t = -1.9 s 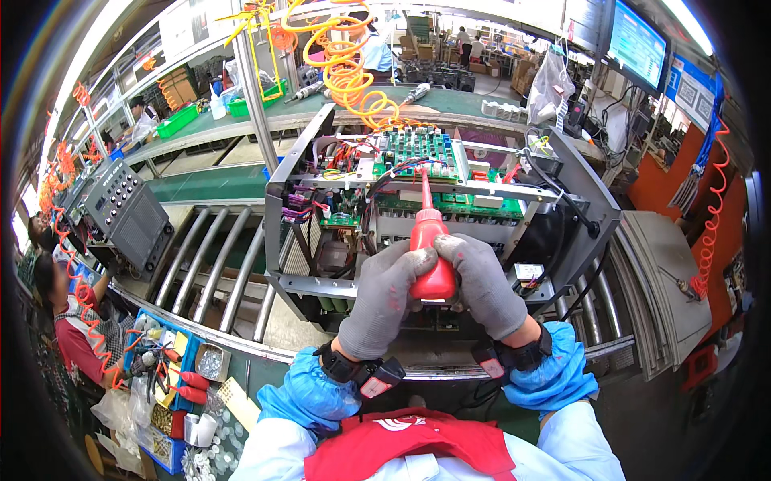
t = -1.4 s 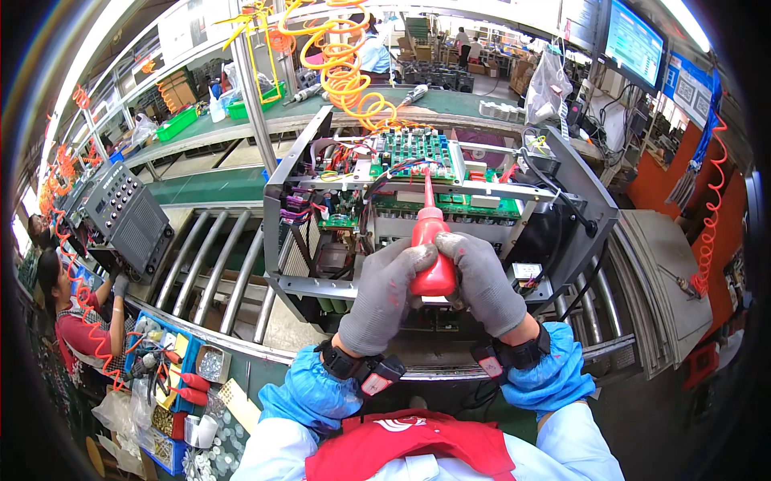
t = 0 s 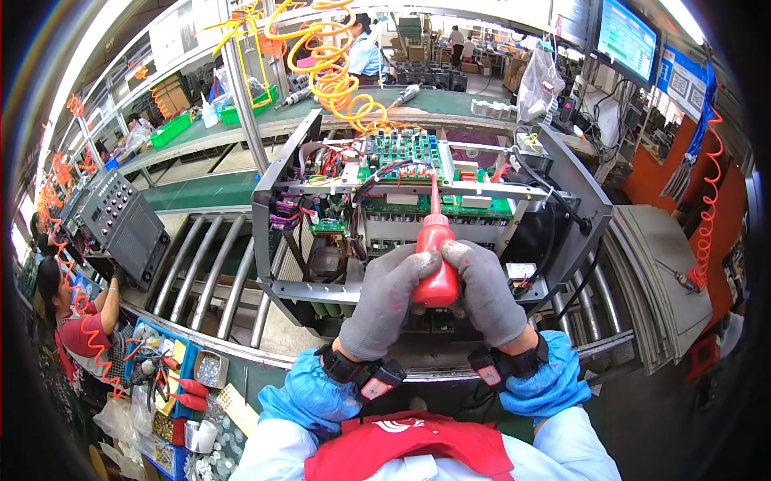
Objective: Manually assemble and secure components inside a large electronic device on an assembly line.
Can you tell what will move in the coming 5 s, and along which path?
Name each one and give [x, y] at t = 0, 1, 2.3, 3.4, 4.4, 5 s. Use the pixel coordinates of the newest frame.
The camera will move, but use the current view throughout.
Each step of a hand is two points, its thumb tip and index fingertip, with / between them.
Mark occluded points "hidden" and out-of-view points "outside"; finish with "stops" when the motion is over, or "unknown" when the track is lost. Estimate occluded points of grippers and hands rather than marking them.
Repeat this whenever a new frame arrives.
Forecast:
red glue squeeze bottle: [436, 255] [325, 301] [294, 273] [338, 302] [343, 298] [333, 295]
left hand: [431, 251]/[441, 262] [326, 321]/[329, 299] [288, 285]/[297, 268] [331, 307]/[338, 310] [337, 298]/[341, 307] [326, 293]/[332, 294]
right hand: [448, 243]/[439, 269] [332, 304]/[337, 313] [365, 307]/[371, 314] [345, 319]/[349, 332] [367, 326]/[368, 337] [370, 342]/[371, 353]

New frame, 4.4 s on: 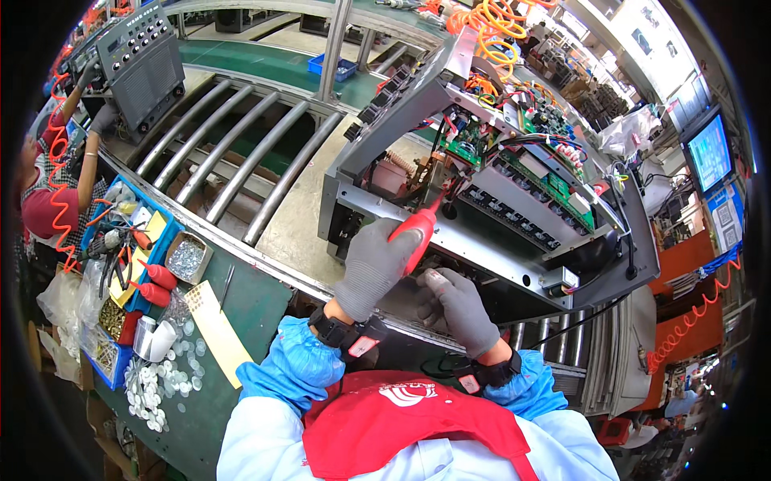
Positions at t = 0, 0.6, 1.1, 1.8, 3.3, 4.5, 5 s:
red glue squeeze bottle: [416, 232] [408, 225] [390, 259] [469, 262] [449, 366] [479, 307] [484, 304]
left hand: [416, 231]/[403, 240] [407, 222]/[401, 222] [404, 287]/[404, 257] [465, 291]/[463, 254] [461, 377]/[459, 353] [433, 308]/[433, 303] [429, 309]/[430, 304]
right hand: [431, 274]/[418, 284] [425, 291]/[412, 301] [443, 380]/[437, 387] [385, 430]/[382, 435] [466, 385]/[455, 361] [479, 316]/[488, 316] [483, 312]/[494, 313]

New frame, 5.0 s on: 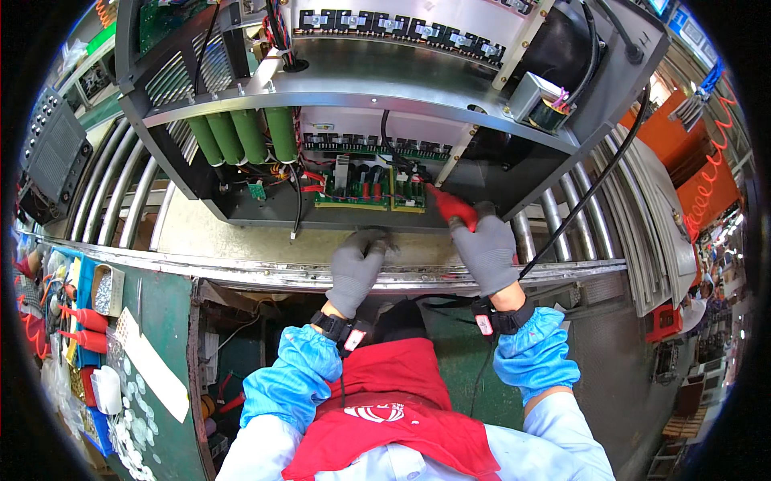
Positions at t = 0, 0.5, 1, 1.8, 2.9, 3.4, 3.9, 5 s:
red glue squeeze bottle: [453, 208] [435, 205] [440, 203] [469, 204] [436, 173] [429, 173] [430, 175] [438, 170]
left hand: [379, 243]/[380, 238] [380, 247]/[383, 240] [383, 250]/[386, 241] [405, 205]/[416, 173] [404, 219]/[412, 188] [409, 226]/[415, 185] [408, 228]/[417, 185] [382, 229]/[381, 204]
right hand: [455, 218]/[474, 216] [439, 219]/[457, 213] [441, 215]/[462, 209] [471, 217]/[485, 215] [436, 178]/[448, 169] [429, 183]/[438, 168] [431, 187]/[439, 169] [445, 175]/[454, 161]

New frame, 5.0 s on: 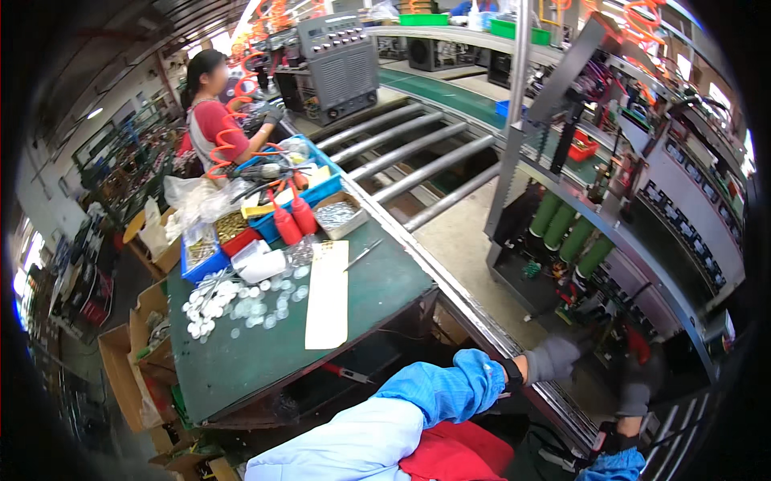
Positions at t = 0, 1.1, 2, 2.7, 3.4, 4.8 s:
red glue squeeze bottle: [636, 344] [639, 366] [604, 398] [608, 398] [589, 367] [405, 240]
left hand: [575, 359]/[589, 341] [532, 345]/[535, 337] [527, 336]/[541, 321] [526, 338]/[539, 321] [539, 329]/[542, 319] [416, 260]/[399, 236]
right hand: [637, 351]/[649, 344] [633, 378]/[638, 386] [598, 403]/[617, 405] [602, 405]/[620, 405] [582, 378]/[603, 373] [535, 308]/[537, 323]

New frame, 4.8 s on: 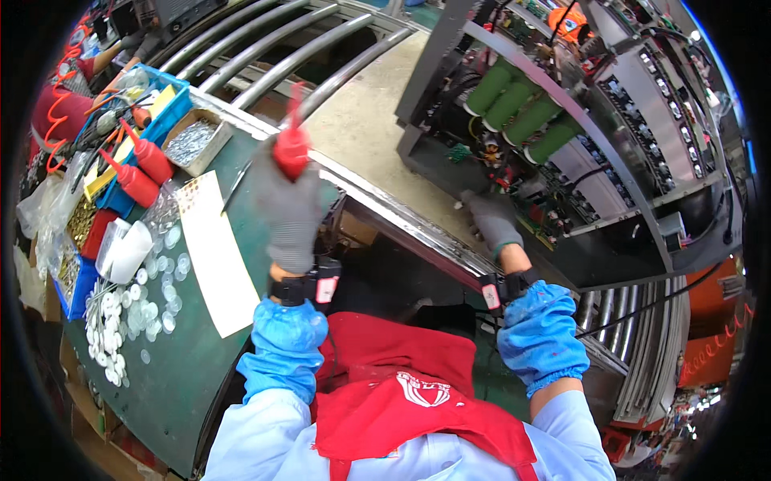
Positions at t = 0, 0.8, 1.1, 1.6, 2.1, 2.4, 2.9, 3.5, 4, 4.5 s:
red glue squeeze bottle: [290, 147] [267, 179] stops
black cable with white connector: [470, 200] [486, 219] [486, 210] [518, 183] hidden hidden hidden hidden hidden hidden
left hand: [313, 169]/[281, 144] [478, 229]/[476, 215] [481, 220]/[483, 203] [504, 204]/[512, 176] [492, 201]/[504, 172] [477, 223]/[484, 201] [485, 221]/[485, 203] stops
right hand: [459, 196]/[463, 212] [492, 206]/[484, 223] [495, 201]/[487, 216] [520, 196]/[518, 201] [514, 186]/[521, 191] [524, 191]/[527, 190] [536, 191]/[540, 191] [533, 193]/[540, 195] [533, 196]/[541, 190] [537, 196]/[543, 198]

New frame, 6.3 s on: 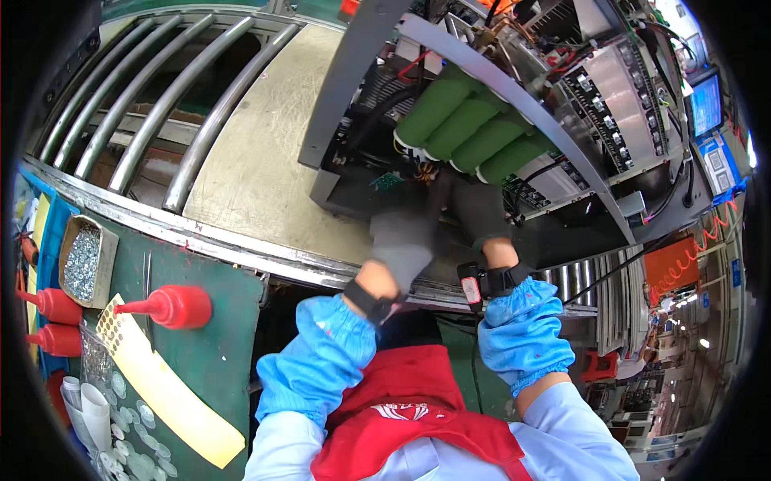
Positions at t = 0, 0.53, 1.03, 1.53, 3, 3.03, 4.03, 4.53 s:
left hand: [427, 224]/[442, 183] [423, 212]/[439, 176] [425, 209]/[443, 179] [426, 208]/[444, 179] [429, 213]/[438, 183] [429, 214]/[438, 184] [429, 221]/[434, 177] [429, 225]/[430, 192]
right hand: [454, 189]/[454, 182] [459, 188]/[459, 185] [460, 186]/[459, 181] [455, 199]/[456, 193] [442, 210]/[444, 190] [441, 209]/[443, 190] [459, 180]/[467, 176] [460, 168]/[466, 160]

